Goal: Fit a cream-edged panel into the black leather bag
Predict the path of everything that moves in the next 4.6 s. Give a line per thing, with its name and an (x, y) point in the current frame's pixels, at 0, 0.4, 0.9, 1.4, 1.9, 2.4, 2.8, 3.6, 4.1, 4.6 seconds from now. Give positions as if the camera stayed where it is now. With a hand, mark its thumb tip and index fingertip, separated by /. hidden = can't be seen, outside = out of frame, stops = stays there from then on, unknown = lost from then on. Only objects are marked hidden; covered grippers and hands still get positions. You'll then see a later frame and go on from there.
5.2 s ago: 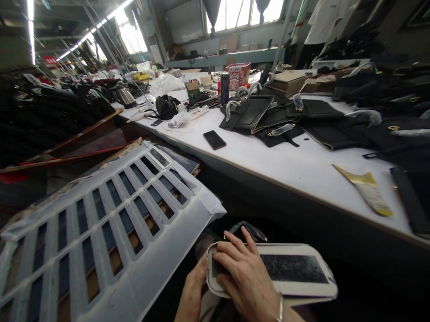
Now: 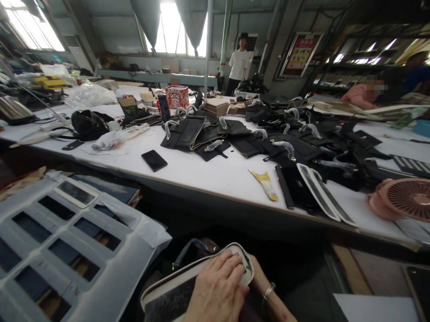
black leather bag: (185, 267) (182, 263) (183, 262) (185, 262) (181, 263) (188, 268) (230, 303) (231, 296) (232, 294) (234, 299)
cream-edged black panel: (193, 288) (191, 285) (192, 284) (194, 281) (192, 284) (201, 288) (215, 280) (217, 275) (218, 274) (214, 276)
left hand: (247, 287)/(249, 269) (249, 293)/(246, 272) (250, 290)/(248, 265) (251, 291)/(248, 267) (253, 292)/(248, 265) (236, 264)/(246, 257) (231, 248)/(240, 242) (235, 249)/(243, 252) (233, 251)/(241, 255) (229, 251)/(240, 252)
right hand: (231, 244)/(229, 260) (224, 243)/(230, 254) (237, 228)/(238, 248) (237, 246)/(242, 264) (238, 246)/(241, 261) (242, 261)/(240, 267) (246, 260)/(239, 263) (248, 261)/(241, 258) (244, 250)/(234, 254) (233, 251)/(227, 257)

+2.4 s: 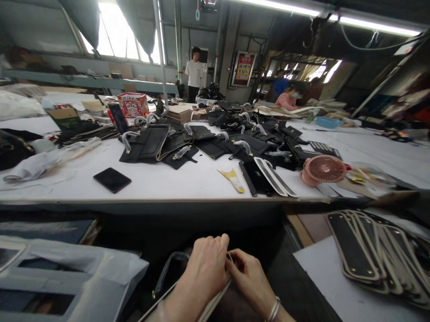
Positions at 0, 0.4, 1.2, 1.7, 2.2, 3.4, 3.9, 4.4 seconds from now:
black leather bag: (171, 288) (218, 303) (218, 296) (219, 294) (221, 297) (153, 294) (173, 270) (161, 291)
cream-edged black panel: (188, 302) (201, 287) (202, 281) (204, 280) (200, 284) (198, 282) (206, 277) (192, 290)
left hand: (218, 263)/(226, 252) (212, 249)/(219, 240) (216, 248)/(223, 248) (215, 251)/(222, 252) (211, 253)/(220, 250) (189, 269)/(201, 258) (195, 266)/(208, 254) (203, 268)/(209, 255)
right hand: (224, 257)/(223, 264) (227, 255)/(221, 261) (228, 255)/(222, 255) (223, 246)/(216, 254) (214, 251)/(210, 260) unknown

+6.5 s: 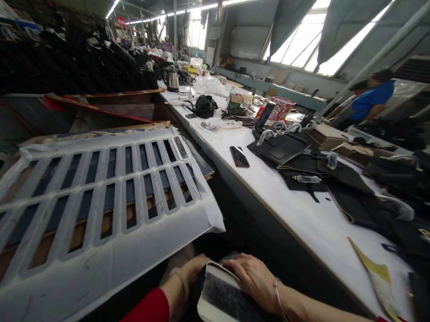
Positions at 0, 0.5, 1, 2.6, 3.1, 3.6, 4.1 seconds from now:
black leather bag: (235, 277) (228, 284) (238, 287) (253, 284) (257, 281) (258, 285) (257, 286)
cream-edged black panel: (232, 300) (227, 299) (237, 304) (256, 315) (259, 312) (258, 313) (258, 319)
right hand: (230, 259)/(225, 279) (218, 260)/(204, 262) (216, 266)/(202, 254) unknown

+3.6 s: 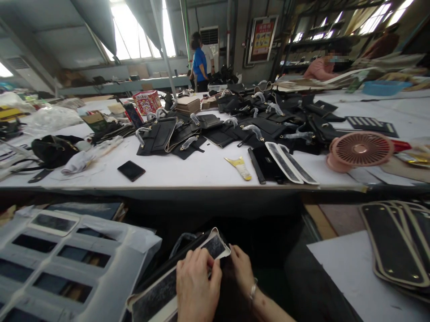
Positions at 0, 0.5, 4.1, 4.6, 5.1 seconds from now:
black leather bag: (171, 262) (166, 267) (195, 246) stops
cream-edged black panel: (178, 281) (175, 287) (200, 256) (206, 252) (212, 248)
left hand: (211, 260)/(212, 272) (206, 267)/(210, 276) (175, 259)/(194, 233) unknown

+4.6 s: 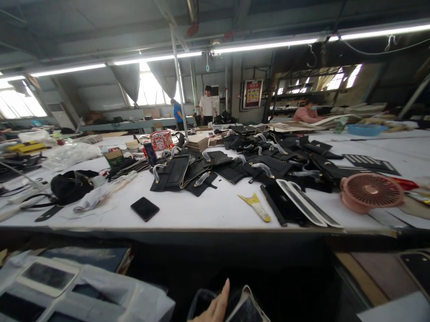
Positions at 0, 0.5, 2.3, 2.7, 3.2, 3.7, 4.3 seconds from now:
black leather bag: (222, 309) (221, 307) outside (218, 313) (221, 309) (220, 312) (218, 310)
cream-edged black panel: (238, 321) (243, 316) outside outside outside stops
yellow plastic scraper: (256, 207) (256, 207) (268, 289) outside outside outside outside

